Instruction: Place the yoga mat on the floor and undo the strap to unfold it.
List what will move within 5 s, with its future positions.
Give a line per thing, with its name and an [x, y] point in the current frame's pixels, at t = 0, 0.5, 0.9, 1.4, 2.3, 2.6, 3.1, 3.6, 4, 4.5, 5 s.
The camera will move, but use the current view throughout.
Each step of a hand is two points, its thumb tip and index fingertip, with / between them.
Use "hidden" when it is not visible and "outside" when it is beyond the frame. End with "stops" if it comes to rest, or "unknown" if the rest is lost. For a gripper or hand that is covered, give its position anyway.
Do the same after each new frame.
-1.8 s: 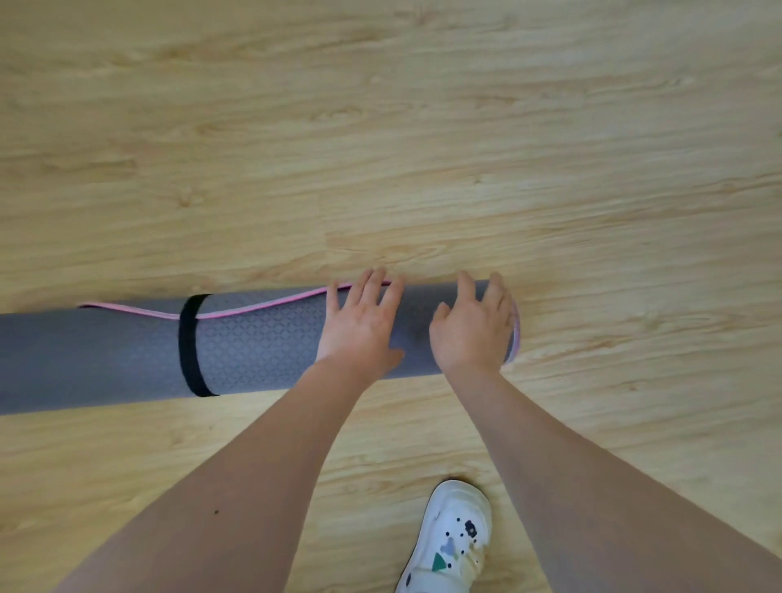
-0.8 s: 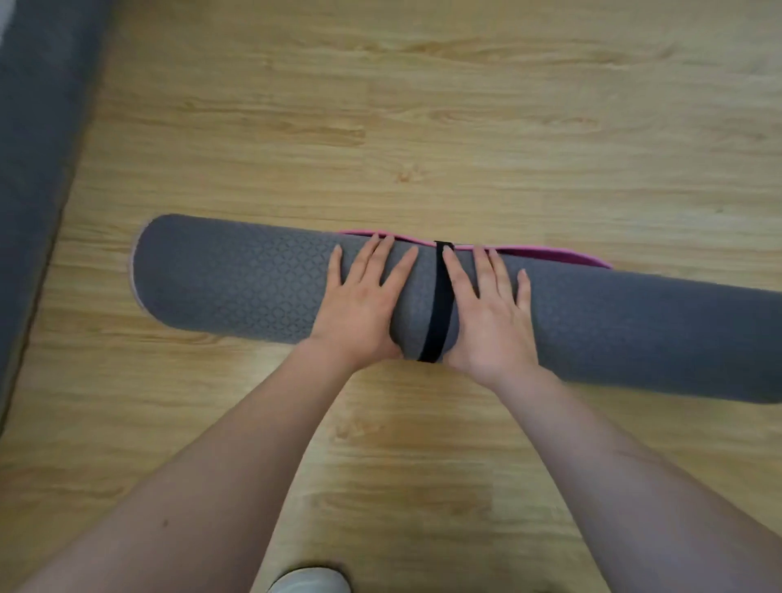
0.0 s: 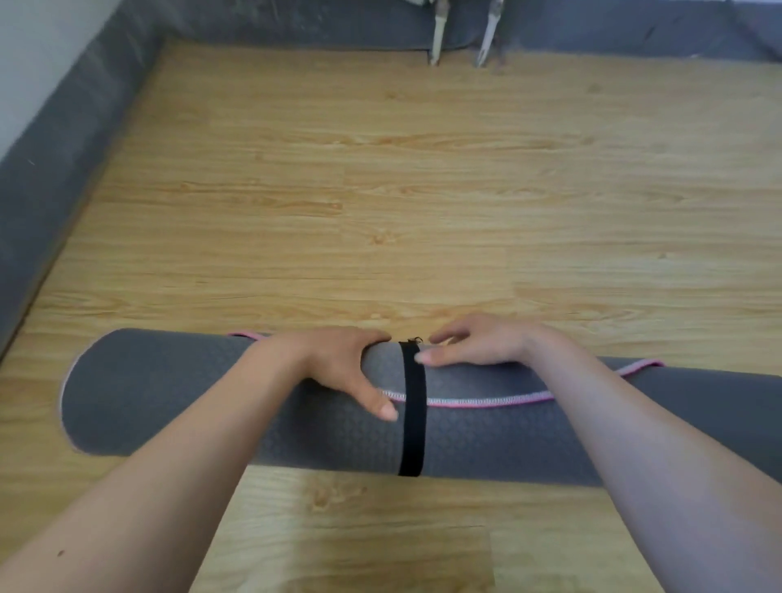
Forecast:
pink and grey yoga mat: [434, 410] [434, 442] [441, 387] [438, 404] [442, 417] [437, 418] [436, 428] [437, 370] [434, 354] [435, 307] [439, 276]
black strap: [415, 408] [415, 408] [415, 408] [415, 388] [416, 390] [412, 391] [412, 557] [412, 557] [412, 557] [412, 557] [415, 444]
left hand: [395, 418]/[399, 342] [390, 451]/[387, 370] [418, 396]/[390, 312] [414, 384]/[388, 317] [422, 412]/[392, 334] [419, 416]/[392, 339] [414, 433]/[393, 350] [408, 308]/[382, 299] [383, 281]/[377, 282] [392, 349]/[398, 258] [382, 299]/[404, 225]
right hand: [418, 362]/[425, 348] [437, 446]/[427, 382] [422, 354]/[430, 312] [413, 364]/[408, 340] [429, 298]/[435, 302] [435, 288]/[439, 293] [441, 311]/[443, 309] [436, 326]/[450, 309] [430, 369]/[439, 280] [453, 309]/[441, 289] [402, 384]/[412, 344]

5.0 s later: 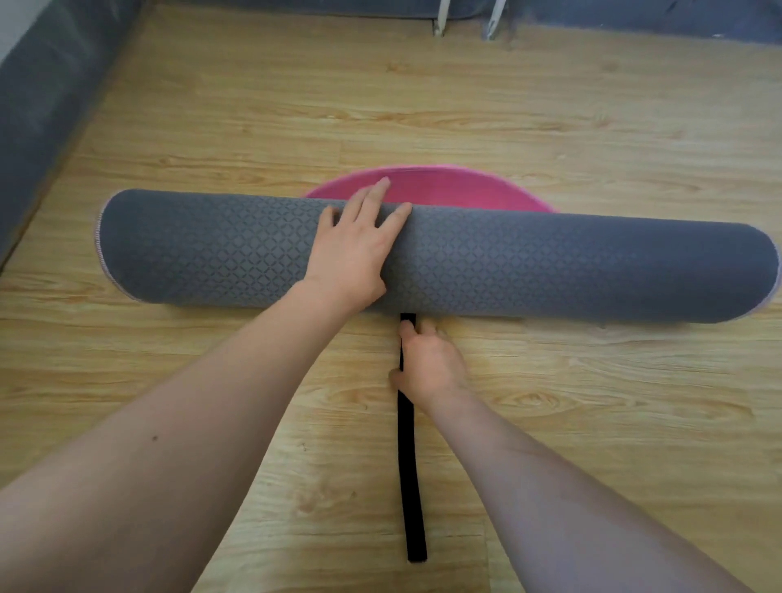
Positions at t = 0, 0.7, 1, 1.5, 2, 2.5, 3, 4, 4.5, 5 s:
pink and grey yoga mat: [437, 257] [440, 219] [435, 216] outside stops
black strap: [407, 438] [484, 439] [496, 386] outside hidden hidden hidden hidden hidden hidden
left hand: [374, 282]/[400, 202] [381, 248]/[411, 192] [388, 265]/[405, 210] [537, 184]/[526, 73] unknown
right hand: [394, 372]/[406, 330] [443, 311]/[430, 311] [452, 285]/[438, 287] [775, 82]/[680, 101] unknown

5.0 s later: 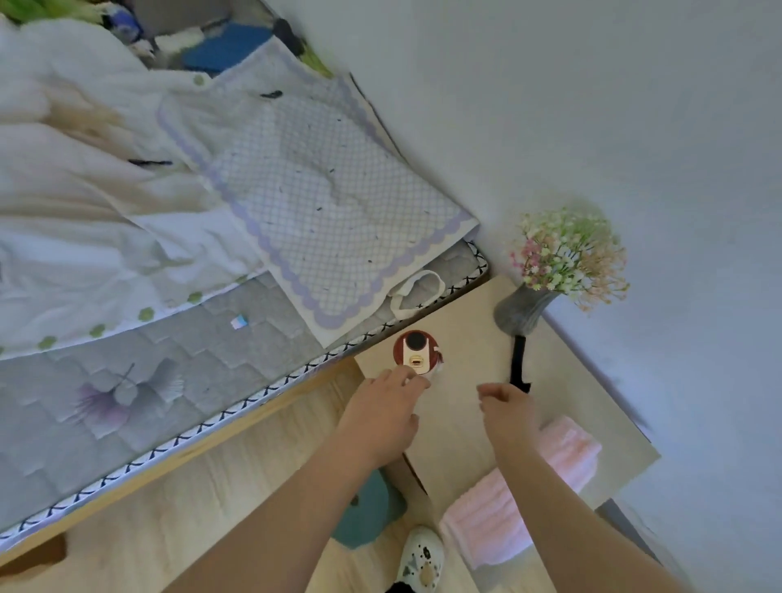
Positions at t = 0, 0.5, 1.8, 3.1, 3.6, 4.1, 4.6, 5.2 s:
left hand: [415, 408]/[430, 376] outside unknown
right hand: [492, 397]/[475, 386] outside unknown

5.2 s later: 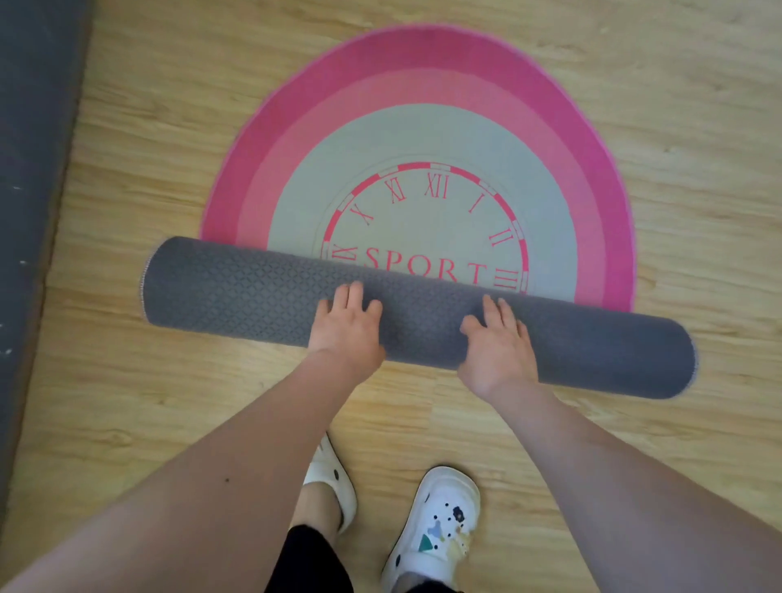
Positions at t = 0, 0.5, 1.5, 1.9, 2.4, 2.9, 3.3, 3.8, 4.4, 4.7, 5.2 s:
pink and grey yoga mat: [422, 245] [416, 289] [409, 388] [405, 449] [401, 504] [386, 562] outside outside outside outside outside
left hand: [380, 338]/[373, 296] [376, 419]/[369, 357] [358, 542]/[347, 494] outside/[372, 542] outside outside outside outside outside outside outside
right hand: [467, 357]/[464, 323] [453, 449]/[456, 383] [459, 574]/[450, 515] outside/[449, 555] outside outside outside outside outside outside outside

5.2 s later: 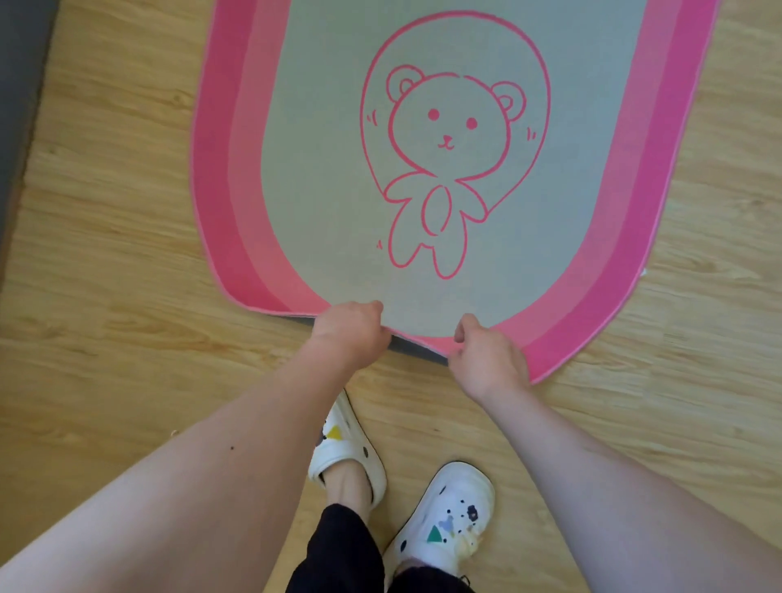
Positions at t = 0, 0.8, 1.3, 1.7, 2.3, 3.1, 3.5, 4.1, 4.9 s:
pink and grey yoga mat: [440, 165] [429, 245] [432, 223] [434, 213] [436, 184] [439, 174] [437, 175] [444, 145] [432, 197]
left hand: [380, 321]/[368, 319] [366, 395]/[363, 382] [372, 374]/[375, 358] [387, 360]/[388, 296] [360, 383]/[384, 304] [354, 385]/[380, 320] [355, 383]/[379, 316] [351, 342]/[360, 329] [346, 416]/[369, 351]
right hand: [468, 348]/[463, 335] [429, 413]/[426, 390] [427, 384]/[422, 363] [406, 371]/[417, 312] [402, 392]/[399, 313] [394, 394]/[391, 321] [396, 395]/[390, 322] [404, 356]/[397, 335] [380, 416]/[387, 370]

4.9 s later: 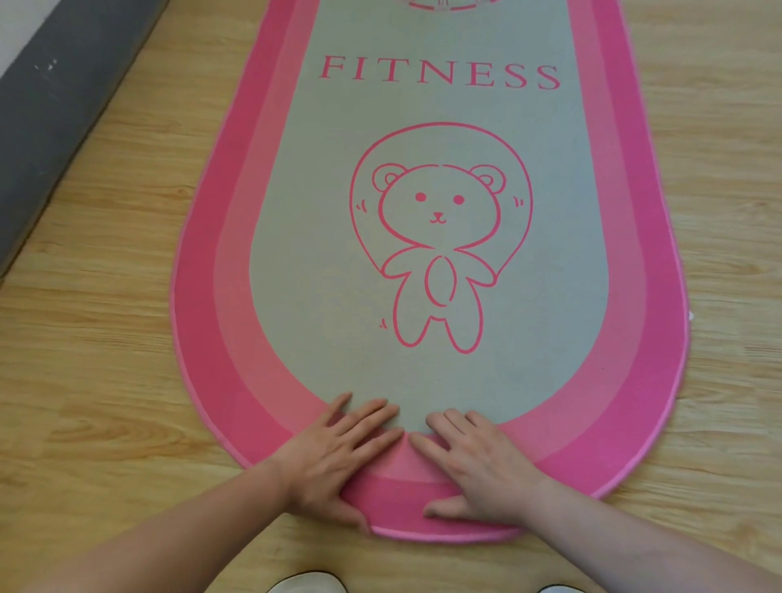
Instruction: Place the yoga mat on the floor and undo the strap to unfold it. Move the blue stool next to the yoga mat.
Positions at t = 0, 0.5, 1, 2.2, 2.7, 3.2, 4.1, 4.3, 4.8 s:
pink and grey yoga mat: [436, 245] [470, 25] stops
left hand: [374, 524]/[393, 423] [402, 363]/[404, 329] outside unknown
right hand: [425, 516]/[422, 446] [452, 366]/[454, 340] outside unknown

